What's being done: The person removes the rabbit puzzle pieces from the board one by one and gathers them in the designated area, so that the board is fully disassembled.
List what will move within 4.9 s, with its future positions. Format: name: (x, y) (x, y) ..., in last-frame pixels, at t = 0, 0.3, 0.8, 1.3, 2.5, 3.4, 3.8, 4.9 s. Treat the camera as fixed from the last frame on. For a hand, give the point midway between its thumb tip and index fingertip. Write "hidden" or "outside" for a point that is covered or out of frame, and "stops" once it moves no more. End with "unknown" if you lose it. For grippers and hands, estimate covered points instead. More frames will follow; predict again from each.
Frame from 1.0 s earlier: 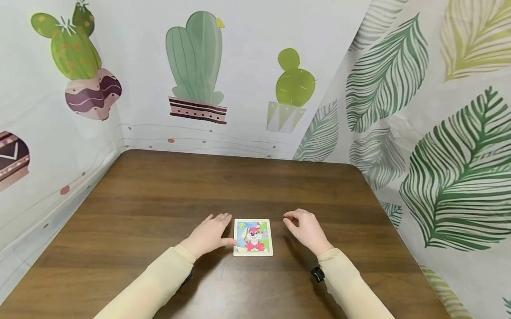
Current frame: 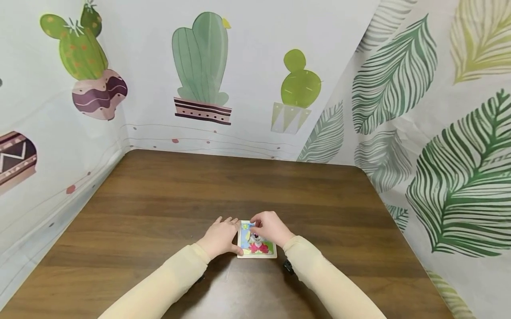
blue and yellow corner puzzle piece: (246, 228) (247, 228) (247, 228) (247, 228) (247, 228) (248, 226) (258, 223) (286, 224)
right hand: (251, 227) (244, 230) (243, 231) (242, 231) (242, 231) (246, 221) (258, 219) (286, 221)

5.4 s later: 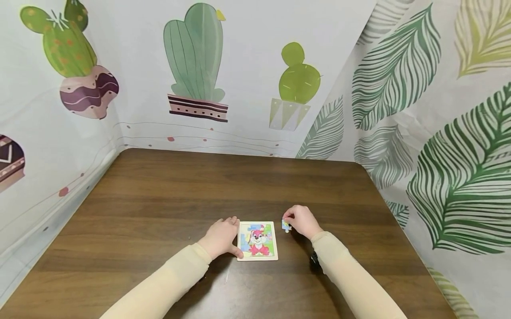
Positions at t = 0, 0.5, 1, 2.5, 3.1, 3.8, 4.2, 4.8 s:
right hand: (285, 221) (276, 220) (254, 234) (252, 235) (252, 233) (253, 231) (256, 227) (257, 223)

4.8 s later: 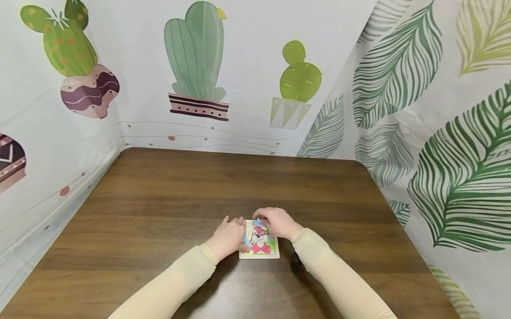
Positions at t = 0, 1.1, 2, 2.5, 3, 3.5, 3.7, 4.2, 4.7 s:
blue and pink edge puzzle piece: (260, 223) (291, 225) (305, 226) (304, 227) hidden hidden hidden hidden hidden
right hand: (258, 221) (289, 220) (305, 222) (304, 222) (289, 221) (271, 230) (267, 232) stops

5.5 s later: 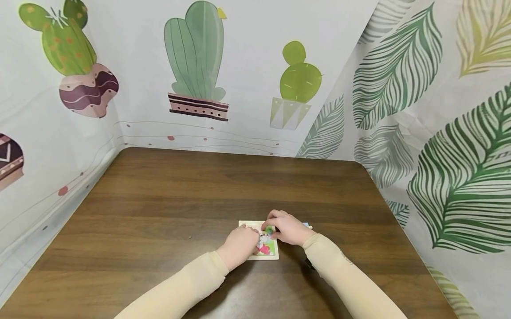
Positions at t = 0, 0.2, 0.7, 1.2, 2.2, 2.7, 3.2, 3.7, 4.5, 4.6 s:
green corner puzzle piece: (269, 229) (269, 230) (270, 228) (267, 228) (267, 229) (267, 227) (271, 226) (287, 225) (321, 229) (322, 229)
right hand: (267, 235) (267, 235) (268, 235) (266, 227) (263, 232) (265, 231) (268, 226) (284, 219) (318, 223) (318, 223)

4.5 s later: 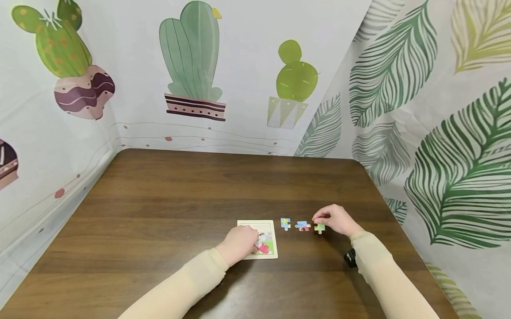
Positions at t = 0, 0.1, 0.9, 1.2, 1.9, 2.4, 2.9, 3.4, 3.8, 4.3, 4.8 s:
left hand: (255, 251) (254, 250) (254, 250) (254, 251) (254, 251) (253, 249) (250, 248) (242, 251) stops
right hand: (316, 222) (317, 222) (319, 221) (317, 217) (281, 221) (259, 234) (254, 236) (248, 240) stops

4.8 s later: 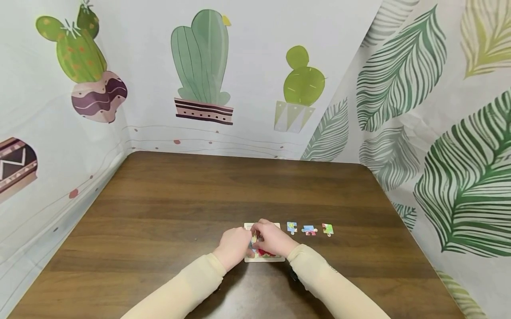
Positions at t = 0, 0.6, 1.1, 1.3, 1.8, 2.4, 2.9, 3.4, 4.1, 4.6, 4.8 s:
blue and cream edge puzzle piece: (254, 240) (254, 242) (255, 242) (255, 242) (257, 240) (269, 238) (286, 241) (291, 242) (291, 244) (289, 247) hidden
right hand: (253, 242) (254, 239) (255, 239) (255, 238) (256, 234) (272, 236) (288, 239) (293, 240) (290, 238) (272, 238) (265, 240)

